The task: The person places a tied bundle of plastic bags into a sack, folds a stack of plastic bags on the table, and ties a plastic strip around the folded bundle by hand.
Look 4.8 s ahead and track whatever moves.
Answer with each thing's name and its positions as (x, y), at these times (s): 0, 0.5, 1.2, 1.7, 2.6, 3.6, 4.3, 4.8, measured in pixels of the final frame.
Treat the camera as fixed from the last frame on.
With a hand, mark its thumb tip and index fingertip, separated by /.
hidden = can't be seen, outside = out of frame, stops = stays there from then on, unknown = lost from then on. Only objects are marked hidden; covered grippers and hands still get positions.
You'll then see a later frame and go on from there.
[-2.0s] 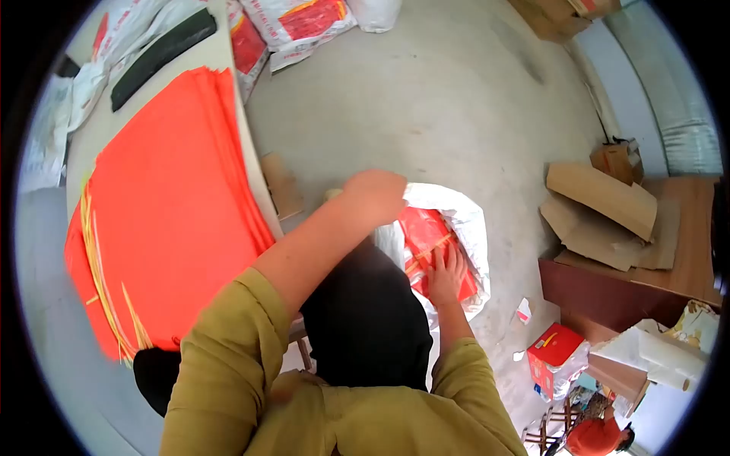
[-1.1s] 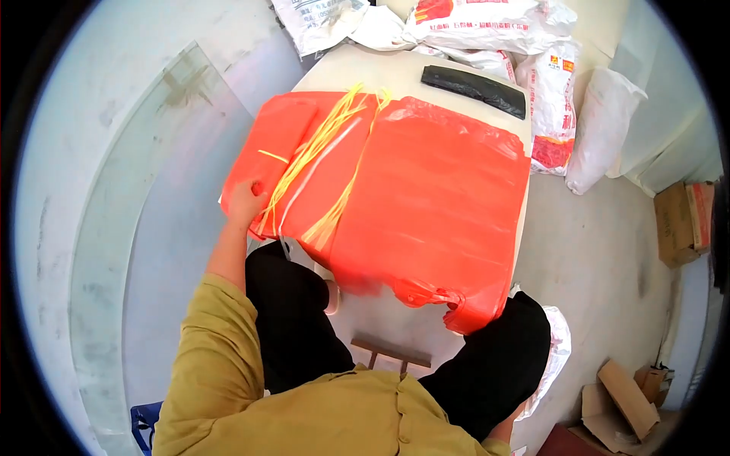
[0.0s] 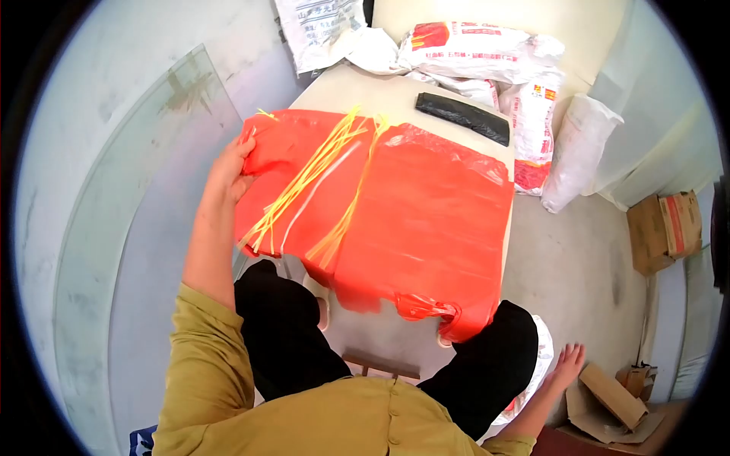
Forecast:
bundle of red plastic bags tied with yellow strip: (265, 135) (526, 305) (533, 376) (528, 363) (523, 364) (525, 364) (534, 360) (525, 357)
left hand: (254, 137)/(262, 131) (449, 312)/(459, 288) (542, 348)/(537, 343) (526, 327)/(529, 325) (515, 332)/(514, 329) (520, 330)/(518, 326) (518, 329)/(517, 326) (523, 329)/(523, 325)
right hand: (579, 349)/(582, 344) (540, 305)/(511, 274) (506, 380)/(513, 370) (510, 357)/(517, 353) (497, 387)/(497, 388) (494, 380)/(499, 379) (513, 371)/(524, 364) (509, 365)/(520, 360)

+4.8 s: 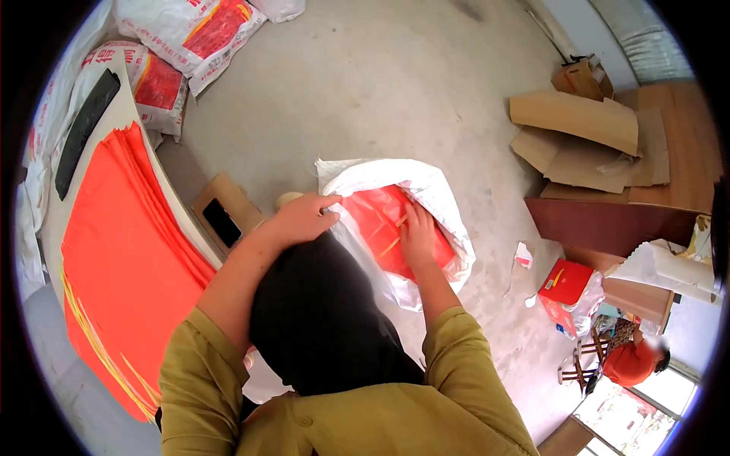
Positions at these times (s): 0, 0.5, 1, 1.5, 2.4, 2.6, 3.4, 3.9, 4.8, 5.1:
bundle of red plastic bags tied with yellow strip: (390, 226) (400, 222) (395, 227) (395, 260) (395, 260) (395, 260) (395, 260) (395, 260) (395, 260) (376, 251)
left hand: (335, 217)/(339, 200) (333, 216)/(335, 198) (335, 218)/(335, 202) (284, 215)/(291, 184) (208, 347)/(212, 331) (212, 358)/(216, 345) (209, 371)/(211, 356) (209, 373)/(213, 359) (203, 369)/(207, 360) (203, 367)/(208, 358)
right hand: (396, 226)/(405, 205) (348, 202)/(353, 184) (407, 257)/(424, 232) (404, 299)/(404, 282) (435, 275)/(428, 267) (436, 273)/(437, 265) (444, 285)/(444, 281) (412, 320)/(418, 323) (374, 235)/(375, 213) (388, 212)/(401, 199)

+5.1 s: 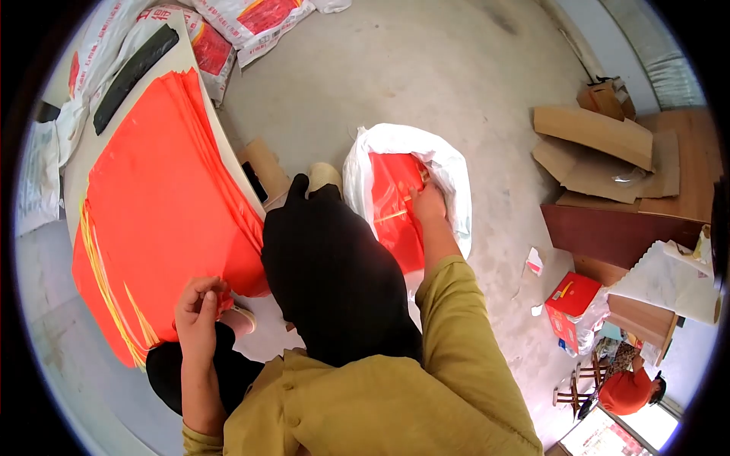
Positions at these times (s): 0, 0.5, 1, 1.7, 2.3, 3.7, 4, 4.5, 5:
stack of red plastic bags: (169, 192) (169, 192) (169, 192) (169, 192) (168, 202) (163, 213) (159, 216) (164, 212) (167, 211)
left hand: (211, 289)/(218, 282) (219, 280)/(225, 271) (219, 287)/(219, 270) (201, 326)/(164, 280) (169, 320)/(157, 294) (183, 332)/(156, 291) (170, 331)/(160, 315) (122, 310)/(116, 300) (115, 315)/(122, 297)
right hand: (411, 189)/(425, 180) (428, 191)/(436, 180) (392, 202)/(400, 176) (245, 251)/(221, 217) (202, 299)/(175, 294) (194, 311)/(173, 307) (175, 310)/(171, 301) (158, 288)/(154, 284) (156, 275)/(152, 263)

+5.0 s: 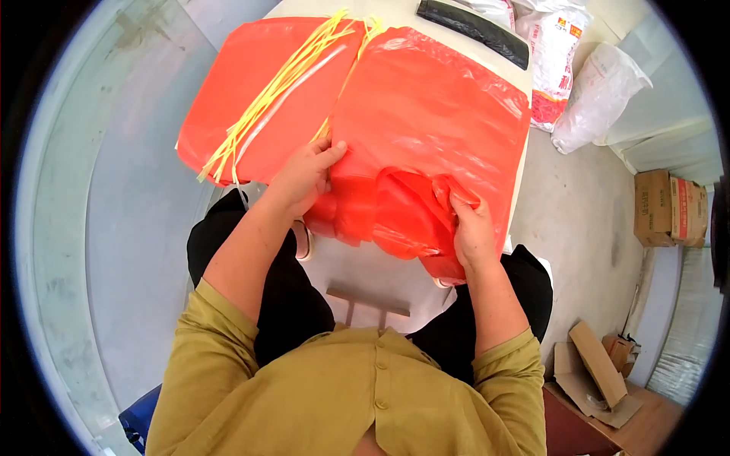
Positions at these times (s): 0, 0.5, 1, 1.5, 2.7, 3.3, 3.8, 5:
stack of red plastic bags: (424, 142) (419, 146) (411, 151) (412, 151) (418, 147) stops
left hand: (345, 137)/(352, 135) (341, 161)/(326, 130) (301, 220)/(311, 170) (308, 188)/(314, 180) (365, 232)/(400, 219) (389, 210)/(391, 207) (397, 195)/(399, 201) (371, 232)/(398, 225)
right hand: (449, 194)/(444, 179) (440, 203)/(433, 188) (368, 257)/(354, 225) (330, 243)/(328, 227) (411, 255)/(406, 241) (489, 226)/(486, 213) (501, 235)/(509, 221) (434, 209)/(432, 190)

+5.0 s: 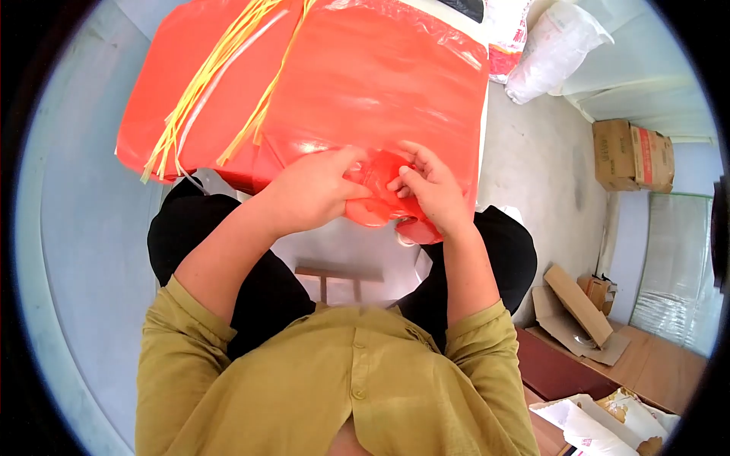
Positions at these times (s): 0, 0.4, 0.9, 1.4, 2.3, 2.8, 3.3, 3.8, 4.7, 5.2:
stack of red plastic bags: (376, 105) (381, 105) (382, 103) (378, 101) (383, 103) (389, 107) (394, 101) (399, 126) (392, 129) (392, 123)
left hand: (337, 202)/(366, 189) (345, 197)/(365, 186) (362, 168)/(359, 162) (328, 183)/(355, 161) (305, 129)/(298, 115) (305, 138)/(303, 121) (284, 145)/(304, 120) (295, 104)/(290, 102) (314, 115)/(320, 90) (310, 136)/(332, 110)
right hand: (403, 167)/(397, 148) (390, 169)/(384, 147) (382, 203)/(381, 181) (401, 201)/(385, 171) (419, 136)/(418, 132) (450, 182)/(457, 165) (469, 192)/(459, 164) (482, 161)/(485, 155) (446, 194)/(448, 157) (463, 185)/(450, 157)

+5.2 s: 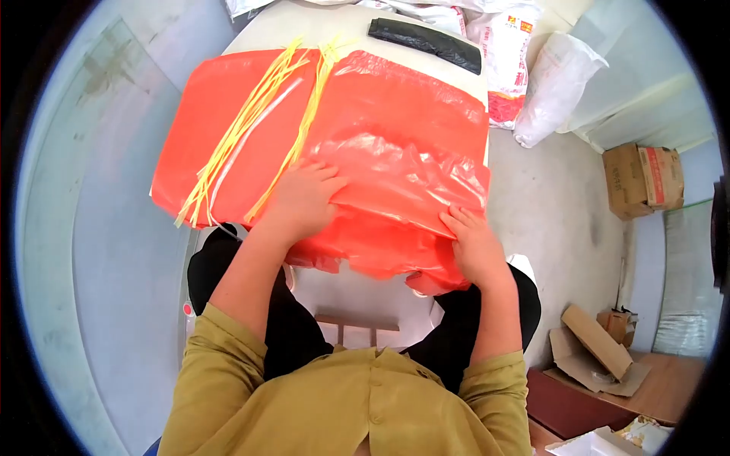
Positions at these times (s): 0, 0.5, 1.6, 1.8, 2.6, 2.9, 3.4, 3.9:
stack of red plastic bags: (394, 188) (395, 214) (404, 208) (400, 207) (389, 206) stops
left hand: (323, 201)/(341, 178) (369, 223)/(390, 188) (315, 172)/(318, 149) (300, 168)/(305, 152) (299, 179)/(303, 172) (302, 185)/(308, 187) (300, 189)/(304, 189) (299, 177)/(302, 179)
right hand: (460, 240)/(448, 215) (417, 236)/(421, 196) (495, 239)/(496, 230) (489, 235)/(490, 225) (479, 230)/(488, 211) (480, 228)/(490, 212) (483, 226)/(492, 214) (488, 224)/(495, 214)

